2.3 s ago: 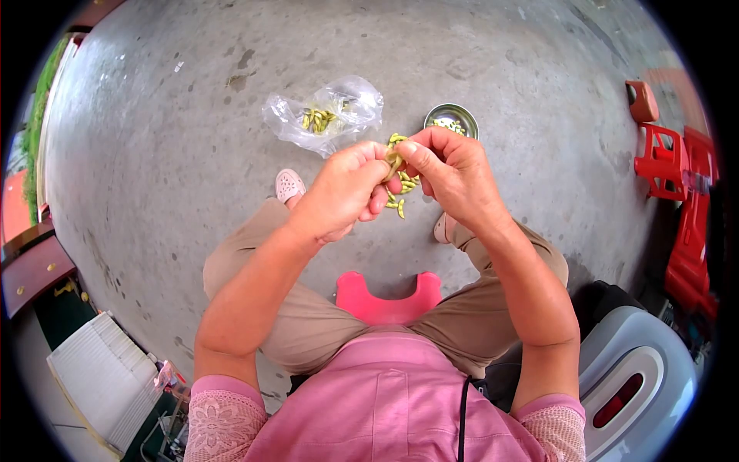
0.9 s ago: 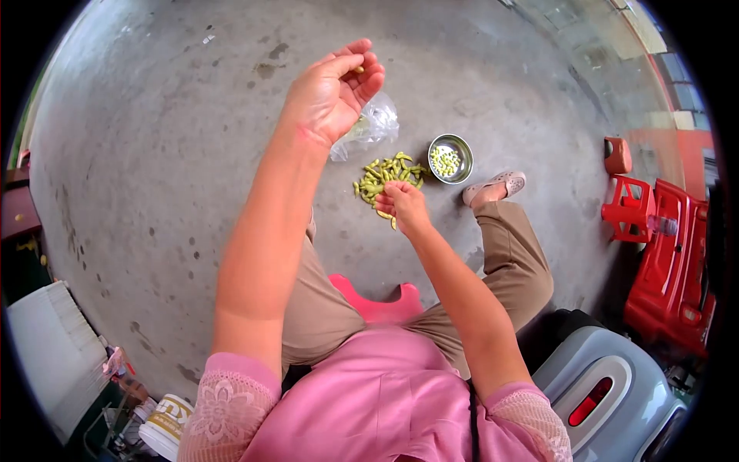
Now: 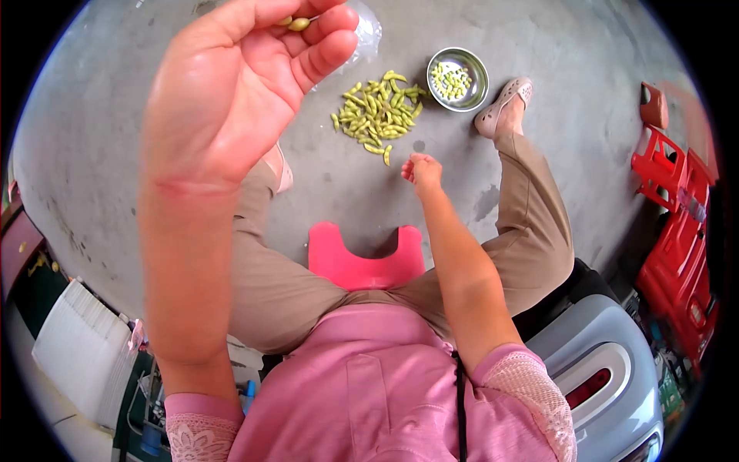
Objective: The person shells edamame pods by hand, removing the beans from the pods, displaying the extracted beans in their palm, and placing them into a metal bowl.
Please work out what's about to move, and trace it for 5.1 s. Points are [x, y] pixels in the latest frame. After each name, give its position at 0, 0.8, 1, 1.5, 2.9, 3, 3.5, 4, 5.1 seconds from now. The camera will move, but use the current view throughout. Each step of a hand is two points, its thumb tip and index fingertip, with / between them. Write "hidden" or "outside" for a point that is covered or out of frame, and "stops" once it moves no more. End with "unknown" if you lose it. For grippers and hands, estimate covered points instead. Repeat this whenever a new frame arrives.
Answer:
green edamame pod: [387, 155] [387, 155] [387, 155] hidden [391, 90] [392, 91] [394, 90] [395, 95] [396, 125]
handful of shelled edamame beans: [296, 23] [335, 57] [323, 85] [329, 52] hidden hidden hidden hidden hidden
left hand: outside [297, 12]/outside [292, 26]/[348, 8] [309, 2]/outside [431, 120]/[422, 109] [430, 120]/[421, 109] [433, 123]/[422, 115] [442, 131]/[426, 125] [470, 111]/[453, 154]
right hand: [411, 155]/[411, 158] [398, 156]/[402, 158] [404, 160]/[406, 164] [391, 148]/[396, 145] [455, 106]/[443, 112] [454, 107]/[441, 116] [463, 104]/[447, 118] [457, 113]/[453, 125] [471, 107]/[472, 130]

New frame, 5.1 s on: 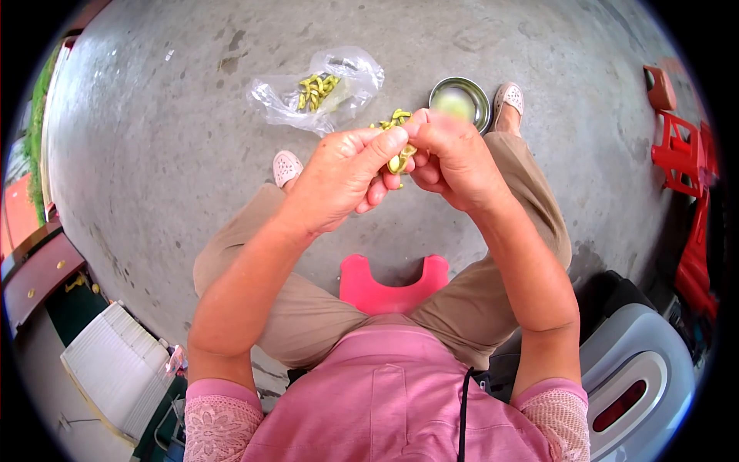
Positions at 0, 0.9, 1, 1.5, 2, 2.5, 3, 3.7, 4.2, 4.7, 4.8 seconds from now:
green edamame pod: [401, 158] [403, 121] [391, 136] [311, 105] hidden hidden hidden hidden hidden hidden hidden
brownish-green edamame pod: hidden hidden hidden hidden hidden hidden hidden hidden [393, 160] [392, 133] [396, 135]
handful of shelled edamame beans: hidden [258, 104] [238, 105] [203, 111] [202, 113] [201, 116] [233, 118] [254, 110] [301, 147] [325, 123] [328, 128]
left hand: [401, 130]/[406, 168] [250, 79]/[277, 56] [226, 73]/[244, 52] [186, 87]/[204, 62] unknown
right hand: [409, 126]/[416, 145] [421, 108]/[416, 118] [403, 126]/[405, 134] [318, 102]/[317, 105] [323, 109]/[320, 104] [354, 154]/[356, 143] [398, 143]/[398, 148] [393, 149]/[394, 157] [397, 144]/[397, 156] [394, 143]/[399, 149] [400, 149]/[408, 152]

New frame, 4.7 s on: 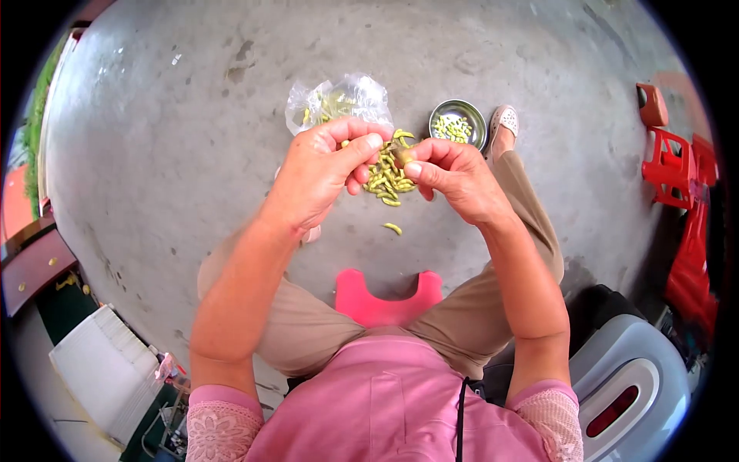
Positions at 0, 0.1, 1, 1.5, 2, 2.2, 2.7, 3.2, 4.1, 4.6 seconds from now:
brownish-green edamame pod: [404, 157] [408, 159] [411, 151] [407, 156] [404, 162] [406, 165] [412, 167] [415, 176] [403, 170] [374, 178]
handful of shelled edamame beans: [345, 144] [348, 150] hidden hidden hidden hidden [366, 173] [363, 179] [317, 152] [266, 179]
left hand: [378, 139]/[387, 137] [381, 143]/[387, 142] [395, 173]/[396, 157] [398, 169]/[397, 161] [396, 179]/[383, 179] [397, 177]/[386, 177] [401, 176]/[399, 184] [403, 193]/[398, 184] [317, 111]/[331, 111] [274, 130]/[306, 108]
right hand: [406, 167]/[409, 172] [412, 173]/[418, 175] [408, 157]/[412, 173] [416, 158]/[409, 162] [409, 169]/[411, 181] [412, 168]/[418, 181] [427, 168]/[428, 178] [430, 158]/[421, 181] [424, 161]/[401, 162] [383, 170]/[372, 169]

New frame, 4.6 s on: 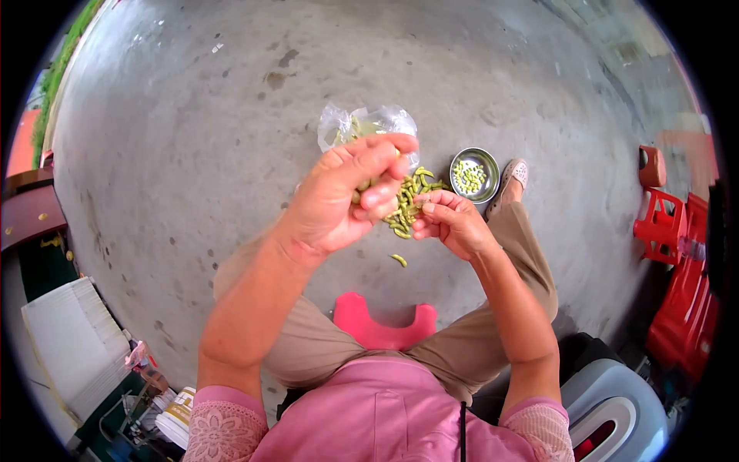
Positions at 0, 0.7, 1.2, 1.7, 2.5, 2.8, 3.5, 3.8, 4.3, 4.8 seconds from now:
green edamame pod: [400, 259] [400, 259] [400, 259] [396, 253] [459, 200] [463, 196] [449, 195] [457, 201] [454, 208] [447, 214]
handful of shelled edamame beans: [360, 191] [286, 134] [360, 158] [366, 153] [424, 214] [437, 208] [423, 212] [426, 216] [430, 222] [435, 229]
left hand: [382, 150]/[410, 139] [275, 99]/[295, 91] [359, 116]/[380, 109] [368, 118]/[395, 111] [451, 185]/[454, 194] [467, 211]/[463, 214] [449, 220]/[437, 212] [457, 211]/[451, 219] [452, 212]/[449, 220] [461, 197]/[456, 224]
right hand: [429, 203]/[417, 201] [377, 152]/[376, 149] [403, 259]/[408, 258] [401, 257]/[404, 254] [475, 196]/[462, 190] [480, 197]/[465, 192] [463, 206]/[456, 207] [473, 204]/[472, 210] [477, 190]/[465, 206] [475, 193]/[470, 213]

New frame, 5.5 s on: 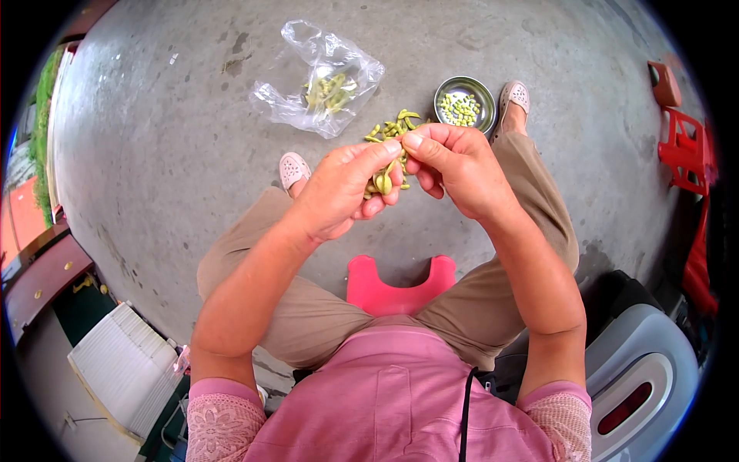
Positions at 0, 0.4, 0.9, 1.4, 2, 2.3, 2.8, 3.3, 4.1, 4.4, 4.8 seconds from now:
green edamame pod: [387, 172] [384, 169] [391, 169] [413, 138] [380, 164] [338, 159] hidden hidden hidden hidden hidden
handful of shelled edamame beans: [371, 189] [364, 193] [355, 197] [332, 194] [178, 134] [141, 149] [138, 142] [253, 126] [464, 153] [440, 151] [328, 106]
left hand: [390, 141]/[394, 179] [389, 141]/[399, 175] [384, 155]/[404, 171] [388, 166]/[407, 157] [192, 91]/[208, 73] [172, 101]/[187, 81] [168, 102]/[185, 80] [300, 77]/[366, 58] [290, 54]/[362, 44] [246, 53]/[307, 41] [227, 63]/[280, 47]
right hand: [410, 138]/[402, 156] [410, 135]/[399, 153] [405, 139]/[398, 146] [435, 104]/[418, 113] [384, 145]/[383, 152] [334, 143]/[339, 147] [324, 84]/[325, 89] [422, 105]/[393, 112] [425, 136]/[419, 126] [438, 133]/[434, 126] [415, 103]/[390, 95]

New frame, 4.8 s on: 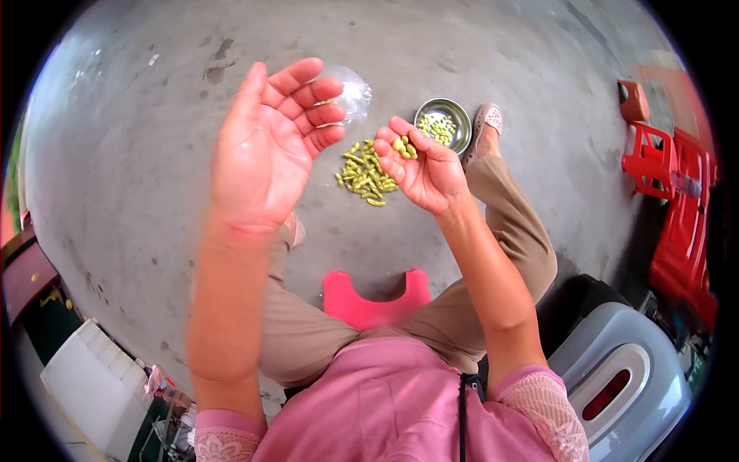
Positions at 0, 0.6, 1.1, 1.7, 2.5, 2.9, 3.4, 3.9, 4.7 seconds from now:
handful of shelled edamame beans: [404, 147] [428, 162] [436, 165] [463, 162] [436, 164] [438, 132] stops
single shelled edamame bean: hidden hidden [409, 167] [391, 139] hidden hidden hidden hidden hidden
left hand: [258, 70]/[315, 63] [302, 68]/[355, 79] [401, 172]/[412, 161] [376, 129]/[391, 130] [399, 140]/[394, 135] [373, 129]/[372, 125] [369, 133]/[377, 126] [361, 158]/[372, 150] [368, 169]/[376, 151]
right hand: [418, 131]/[394, 121] [419, 169]/[402, 135] [418, 169]/[399, 137] [441, 158]/[415, 136] [436, 144]/[431, 147] [460, 135]/[452, 133] [410, 162]/[409, 166] [394, 189]/[396, 179] [396, 190]/[406, 189]

